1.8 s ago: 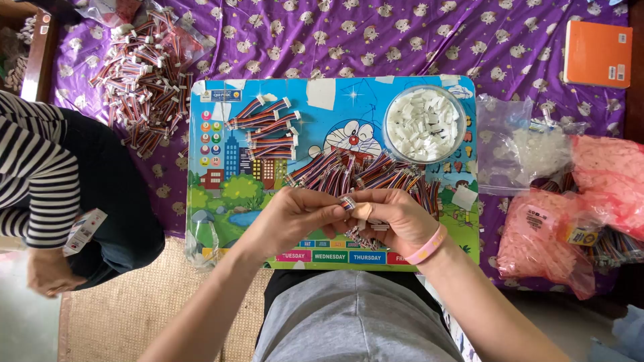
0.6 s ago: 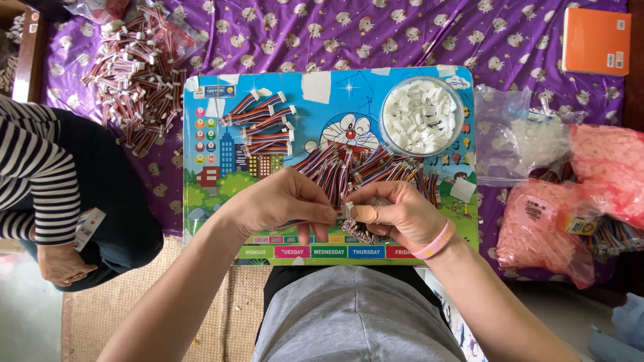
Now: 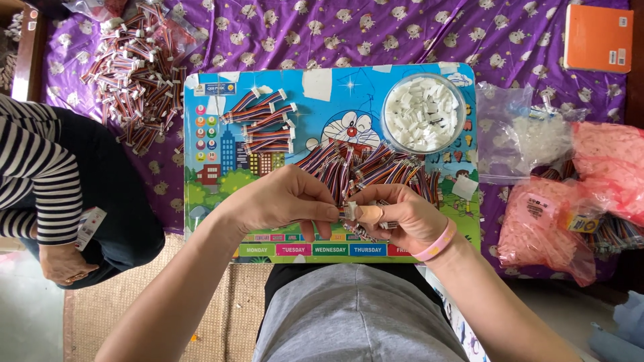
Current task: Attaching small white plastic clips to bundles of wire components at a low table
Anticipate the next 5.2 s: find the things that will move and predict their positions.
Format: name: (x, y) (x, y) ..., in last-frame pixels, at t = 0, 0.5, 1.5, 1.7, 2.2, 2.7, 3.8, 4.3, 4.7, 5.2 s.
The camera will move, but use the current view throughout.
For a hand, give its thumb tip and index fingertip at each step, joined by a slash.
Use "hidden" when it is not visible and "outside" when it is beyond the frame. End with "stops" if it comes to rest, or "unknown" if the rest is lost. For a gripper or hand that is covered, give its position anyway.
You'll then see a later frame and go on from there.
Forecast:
multicolored wire bundle: (314, 217) (315, 218) (317, 217) (317, 217) (317, 215) (319, 217) (324, 200) (275, 127) hidden hidden
multicolored wire bundle: hidden hidden hidden hidden hidden hidden hidden hidden (299, 164) (322, 189)
small white plastic clip: (350, 211) (350, 212) (349, 210) (349, 209) (349, 209) (350, 213) (343, 198) (292, 128) hidden hidden
handful of white plastic clips: hidden hidden hidden hidden hidden (382, 203) hidden (396, 184) (383, 199) hidden
left hand: (338, 217)/(340, 222) (338, 220)/(341, 223) (337, 217)/(341, 222) (335, 218)/(340, 221) (336, 216)/(341, 218) (337, 216)/(341, 222) (330, 199)/(329, 213) (284, 132)/(287, 129) (290, 173)/(287, 173) (317, 199)/(315, 205)
right hand: (355, 213)/(350, 206) (358, 214)/(350, 207) (356, 213)/(349, 204) (356, 211)/(348, 202) (355, 212)/(350, 205) (351, 216)/(350, 210) (342, 200)/(339, 192) (382, 152)/(372, 161) (365, 174)/(357, 175) (332, 213)/(337, 234)

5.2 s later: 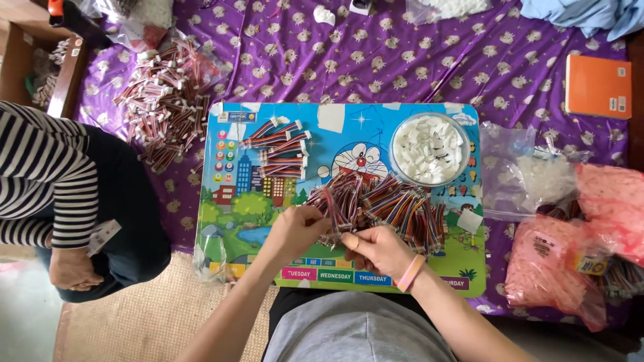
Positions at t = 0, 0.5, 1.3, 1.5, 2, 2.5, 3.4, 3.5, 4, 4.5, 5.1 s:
multicolored wire bundle: (333, 214) (326, 225) (352, 258) (350, 254) (342, 245) (344, 246) (338, 248) (337, 250) (329, 249) stops
small white plastic clip: hidden hidden hidden hidden (362, 227) (360, 229) (360, 239) stops
left hand: (328, 223)/(325, 229) (346, 237)/(354, 247) (373, 247)/(367, 267) (374, 238)/(371, 256) (361, 240)/(366, 248) (361, 248)/(367, 258) (352, 250)/(360, 255) (353, 251)/(360, 258) (349, 249)/(348, 258) stops
right hand: (342, 237)/(345, 259) (339, 255)/(337, 257) (358, 220)/(356, 231) (358, 217)/(352, 223) (372, 223)/(356, 213) (367, 225)/(357, 217) (360, 249)/(349, 238) (361, 246)/(352, 237) (366, 243)/(358, 233) stops

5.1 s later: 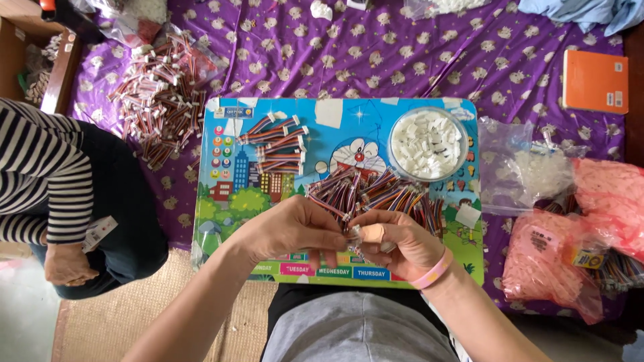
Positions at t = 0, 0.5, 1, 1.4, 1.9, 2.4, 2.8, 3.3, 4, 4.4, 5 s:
multicolored wire bundle: (325, 243) (327, 244) (327, 245) (330, 234) (330, 228) (331, 230) (331, 230) (331, 217) (340, 215) (333, 200) hidden
small white plastic clip: (356, 233) (356, 235) (355, 235) (352, 228) (348, 224) (351, 225) (349, 228) (357, 217) (355, 216) (350, 201) hidden
left hand: (345, 246)/(348, 248) (347, 245)/(349, 250) (344, 247)/(348, 251) (344, 236)/(347, 245) (339, 228)/(342, 244) (337, 228)/(340, 244) (339, 230)/(332, 246) (342, 220)/(338, 215) (345, 216)/(341, 219) (331, 190)/(331, 194) (324, 205)/(324, 202)
right hand: (364, 236)/(354, 227) (362, 238)/(353, 228) (363, 238)/(353, 228) (353, 233)/(352, 225) (351, 229)/(349, 217) (352, 229)/(350, 219) (345, 230)/(345, 221) (361, 224)/(356, 212) (360, 221)/(353, 210) (369, 211)/(357, 206) (372, 204)/(364, 201)

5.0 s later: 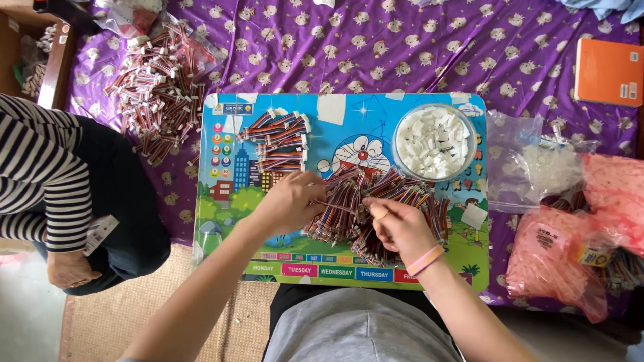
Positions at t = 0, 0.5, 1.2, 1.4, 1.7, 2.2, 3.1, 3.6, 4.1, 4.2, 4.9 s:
multicolored wire bundle: (333, 206) (349, 204) (346, 244) (342, 250) (344, 222) (344, 236) (330, 246) (328, 245) (335, 242) (335, 237) (332, 233)
small white plastic clip: hidden hidden hidden hidden hidden (365, 221) (364, 232) (359, 234) (359, 235) (358, 230) (356, 225)
left hand: (324, 206)/(324, 203) (357, 221)/(364, 215) (367, 230)/(370, 248) (372, 239)/(368, 260) (359, 219)/(365, 224) (360, 240)/(366, 243) (353, 247)/(355, 253) (349, 246)/(351, 250) (346, 243)/(350, 249) (350, 241)/(354, 247) (343, 219)/(345, 235)
right hand: (373, 206)/(365, 203) (357, 232)/(347, 239) (362, 210)/(358, 216) (360, 216)/(354, 215) (375, 193)/(357, 196) (370, 221)/(363, 199) (370, 234)/(360, 223) (368, 238)/(358, 225) (362, 239)/(356, 232) (360, 236)/(356, 228) (359, 228)/(353, 220)

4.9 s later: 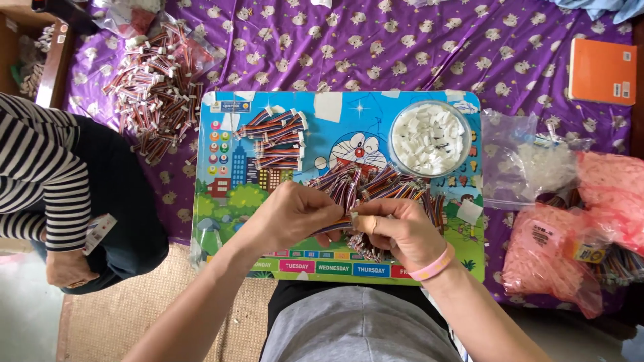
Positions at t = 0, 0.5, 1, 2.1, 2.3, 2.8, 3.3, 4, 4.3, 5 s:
multicolored wire bundle: hidden hidden hidden hidden (323, 181) (354, 192) (339, 207) (342, 210) (335, 220) (330, 226)
handful of white plastic clips: hidden hidden hidden (384, 219) (370, 224) hidden hidden (380, 227) (374, 218) hidden
left hand: (340, 211)/(342, 227) (341, 218)/(345, 234) (339, 230)/(341, 241) (316, 179)/(309, 182) (321, 181)/(316, 182) (347, 209)/(346, 193) (336, 182)/(348, 180) (346, 204)/(351, 210) (349, 213)/(356, 220) (345, 223)/(352, 232)
right hand: (356, 222)/(350, 214) (357, 226)/(350, 219) (345, 229)/(345, 221) (365, 192)/(356, 193) (351, 199)/(343, 201) (351, 214)/(348, 215) (351, 233)/(343, 231) (362, 186)/(349, 186) (362, 200)/(352, 189) (363, 224)/(352, 214)

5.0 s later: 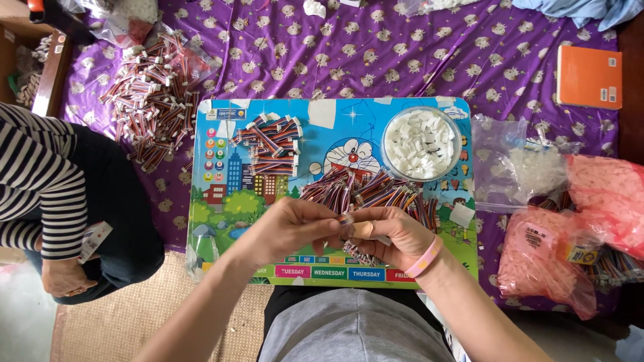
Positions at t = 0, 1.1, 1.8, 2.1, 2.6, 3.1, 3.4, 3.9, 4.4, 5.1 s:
multicolored wire bundle: (324, 229) (314, 239) (316, 237) (318, 239) (318, 238) (317, 238) (322, 234) (323, 232) (323, 232) (323, 226)
left hand: (338, 226)/(345, 234) (337, 238)/(339, 242) (335, 236)/(338, 242) (334, 239)/(337, 244) (334, 239)/(337, 244) (331, 242)/(335, 245) (334, 232)/(340, 243) (330, 230)/(334, 247) (339, 234)/(341, 249) (334, 225)/(340, 239)
right hand: (357, 227)/(346, 217) (359, 230)/(348, 216) (352, 231)/(344, 217) (350, 234)/(345, 223) (346, 237)/(343, 225) (345, 234)/(342, 224) (343, 228)/(341, 219) (345, 230)/(342, 220) (342, 231)/(341, 222) (345, 227)/(342, 217)

